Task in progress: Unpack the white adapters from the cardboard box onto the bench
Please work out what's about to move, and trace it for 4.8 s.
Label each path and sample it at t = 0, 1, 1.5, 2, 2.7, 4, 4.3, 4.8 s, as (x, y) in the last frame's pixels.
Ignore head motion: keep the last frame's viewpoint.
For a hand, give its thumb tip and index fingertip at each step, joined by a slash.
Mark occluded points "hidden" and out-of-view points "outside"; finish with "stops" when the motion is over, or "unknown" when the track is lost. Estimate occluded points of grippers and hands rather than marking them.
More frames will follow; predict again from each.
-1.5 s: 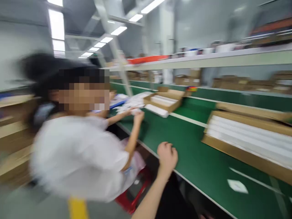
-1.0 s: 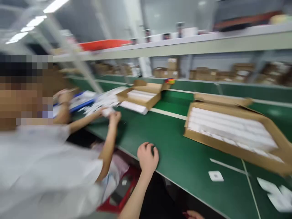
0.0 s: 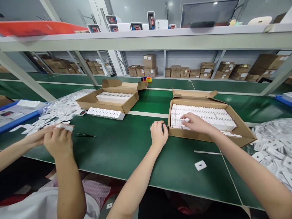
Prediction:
bunch of white adapters: (177, 122) (176, 122) (177, 122) (178, 153) (180, 153) (180, 153) (180, 150) (172, 140)
bunch of white adapters: hidden hidden hidden hidden (176, 118) (179, 112) (195, 133) (182, 140)
left hand: (164, 126)/(165, 124) (163, 125)/(162, 121) (164, 125)/(163, 121) (164, 126)/(164, 122) (168, 128)/(168, 123) (182, 143)/(180, 135) (182, 157)/(178, 148) (176, 146)/(176, 138)
right hand: (183, 121)/(182, 121) (171, 124)/(174, 116) (175, 120)/(179, 113) (176, 155)/(177, 144) (172, 124)/(173, 115) (174, 119)/(178, 109) (190, 141)/(192, 125) (179, 148)/(180, 134)

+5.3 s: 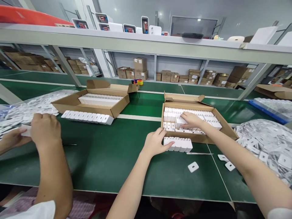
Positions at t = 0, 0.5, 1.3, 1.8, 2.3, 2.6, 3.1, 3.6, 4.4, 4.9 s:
bunch of white adapters: (181, 122) (181, 122) (205, 133) (199, 146) (200, 144) stops
bunch of white adapters: hidden hidden (195, 123) (195, 123) (195, 123) (195, 123) (192, 123) (193, 124) (186, 134) (172, 154)
left hand: (173, 142)/(166, 135) (168, 136)/(164, 135) (169, 136)/(165, 135) (170, 137)/(167, 137) (170, 138)/(167, 138) (171, 139)/(168, 139) (169, 137)/(168, 137) (168, 137)/(168, 137) (162, 130)/(163, 131) (161, 130)/(162, 130)
right hand: (181, 127)/(180, 118) (177, 128)/(179, 120) (202, 141)/(205, 129) (195, 152)/(195, 140) (198, 151)/(195, 136) (202, 148)/(197, 135) (191, 129)/(192, 120) (190, 129)/(193, 122) (181, 145)/(188, 128) (165, 164)/(168, 153)

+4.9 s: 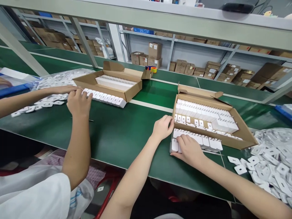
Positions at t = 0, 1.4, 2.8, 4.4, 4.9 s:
bunch of white adapters: (222, 126) (219, 125) (227, 155) (200, 151) (200, 151)
white adapter: hidden hidden (248, 131) (231, 127) (226, 154)
left hand: (173, 121)/(173, 121) (172, 120)/(172, 121) (231, 192)/(227, 186) (178, 118)/(177, 114) (176, 116)/(176, 114)
right hand: (171, 154)/(176, 144) (215, 129)/(220, 122) (221, 163)/(230, 150) (227, 127)/(229, 123) (235, 159)/(231, 148)

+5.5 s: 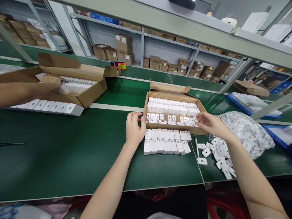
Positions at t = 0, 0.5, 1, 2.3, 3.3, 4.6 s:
white adapter: hidden (195, 123) (198, 122) (192, 122) (205, 118) (191, 147)
left hand: (142, 118)/(143, 116) (140, 118)/(141, 116) (142, 118)/(143, 118) (144, 120)/(145, 119) (151, 123)/(151, 120) (148, 122)/(149, 121)
right hand: (196, 126)/(195, 121) (199, 129)/(195, 127) (201, 127)/(199, 125) (194, 126)/(189, 125) (209, 114)/(205, 112) (190, 125)/(188, 125)

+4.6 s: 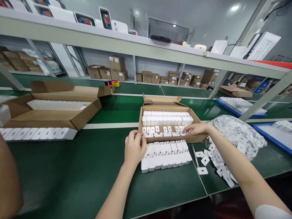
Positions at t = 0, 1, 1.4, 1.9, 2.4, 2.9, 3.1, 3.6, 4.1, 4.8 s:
pair of white adapters: hidden (180, 131) (180, 130) (180, 130) (181, 129) (182, 130) (182, 132) (181, 132) (182, 123) (165, 187)
right hand: (186, 134)/(184, 134) (182, 136)/(175, 131) unknown

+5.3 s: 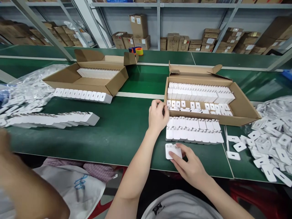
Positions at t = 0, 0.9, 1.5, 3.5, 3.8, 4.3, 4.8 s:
pair of white adapters: hidden hidden (203, 109) hidden (191, 105) (191, 105) (212, 98)
right hand: (176, 159)/(170, 153) (175, 152)/(172, 148) (205, 114)/(198, 110) unknown

